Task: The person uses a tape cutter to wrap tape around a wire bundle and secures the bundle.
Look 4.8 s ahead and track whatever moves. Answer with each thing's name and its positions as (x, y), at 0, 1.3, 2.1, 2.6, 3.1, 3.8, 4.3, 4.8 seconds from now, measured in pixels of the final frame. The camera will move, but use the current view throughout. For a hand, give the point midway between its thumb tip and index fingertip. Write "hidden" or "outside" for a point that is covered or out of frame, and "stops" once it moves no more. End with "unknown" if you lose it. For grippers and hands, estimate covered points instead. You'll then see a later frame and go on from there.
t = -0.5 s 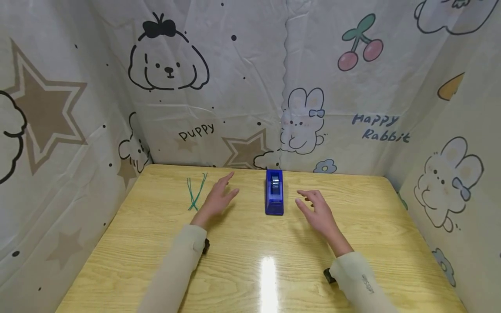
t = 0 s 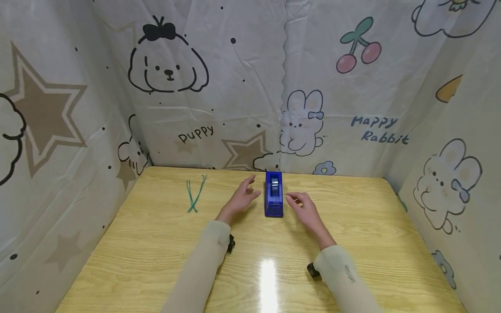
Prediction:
left hand: (257, 182) (267, 183) stops
right hand: (286, 195) (274, 197) (274, 197) (274, 196) (273, 196) (273, 197) stops

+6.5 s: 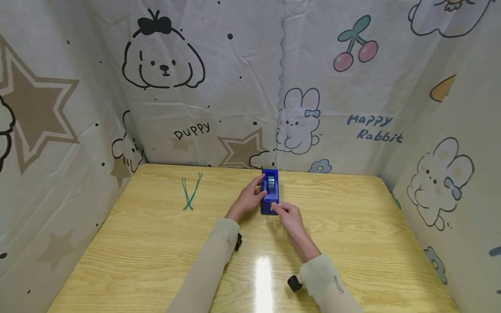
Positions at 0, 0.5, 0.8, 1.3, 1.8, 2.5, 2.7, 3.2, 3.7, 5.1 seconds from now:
clear tape strip: (272, 197) (272, 199) (272, 200) (273, 202) (272, 205) (273, 207) (273, 209) (275, 211) (274, 213) (274, 221)
right hand: (271, 206) (271, 209) (271, 212) (271, 215) (270, 219) (271, 225) (271, 226) (274, 233) (273, 237) (273, 253)

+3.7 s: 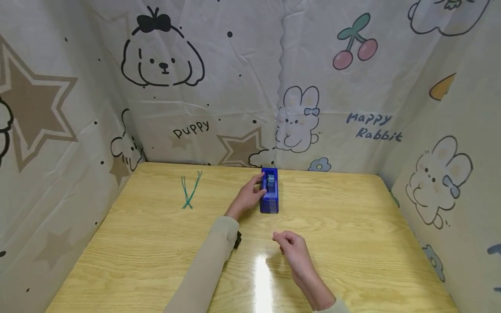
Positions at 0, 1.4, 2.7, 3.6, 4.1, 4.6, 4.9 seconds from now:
clear tape strip: (273, 211) (273, 220) (273, 223) (273, 226) (274, 228) stops
right hand: (273, 235) (272, 251) (271, 257) (273, 263) (275, 268) (272, 270) (272, 271)

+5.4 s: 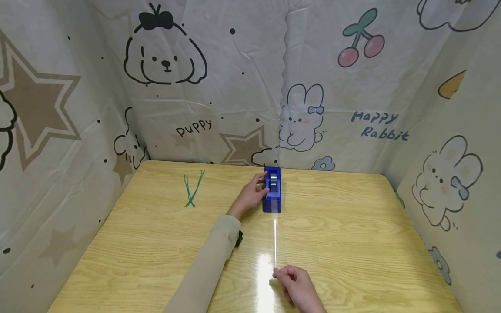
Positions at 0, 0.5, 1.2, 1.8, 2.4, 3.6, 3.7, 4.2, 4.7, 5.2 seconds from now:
green wire bundle: (192, 191) (192, 191) (192, 191) (192, 191) (193, 191) (204, 190) (205, 190) (214, 191) (215, 192) (223, 197)
left hand: (267, 179) (266, 178) (258, 179) (215, 172) (187, 185) (204, 190) (205, 191) (211, 193) (213, 196) (216, 198)

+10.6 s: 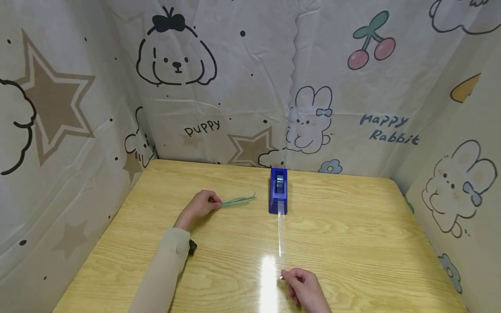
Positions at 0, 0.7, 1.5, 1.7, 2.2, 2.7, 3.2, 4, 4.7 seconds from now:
green wire bundle: (230, 203) (240, 213) (261, 226) (268, 230) (278, 239) (283, 247) (286, 254) (285, 263) (287, 265)
left hand: (221, 202) (231, 212) (247, 224) (253, 228) (262, 236) (267, 244) (269, 251) (269, 259) (269, 262)

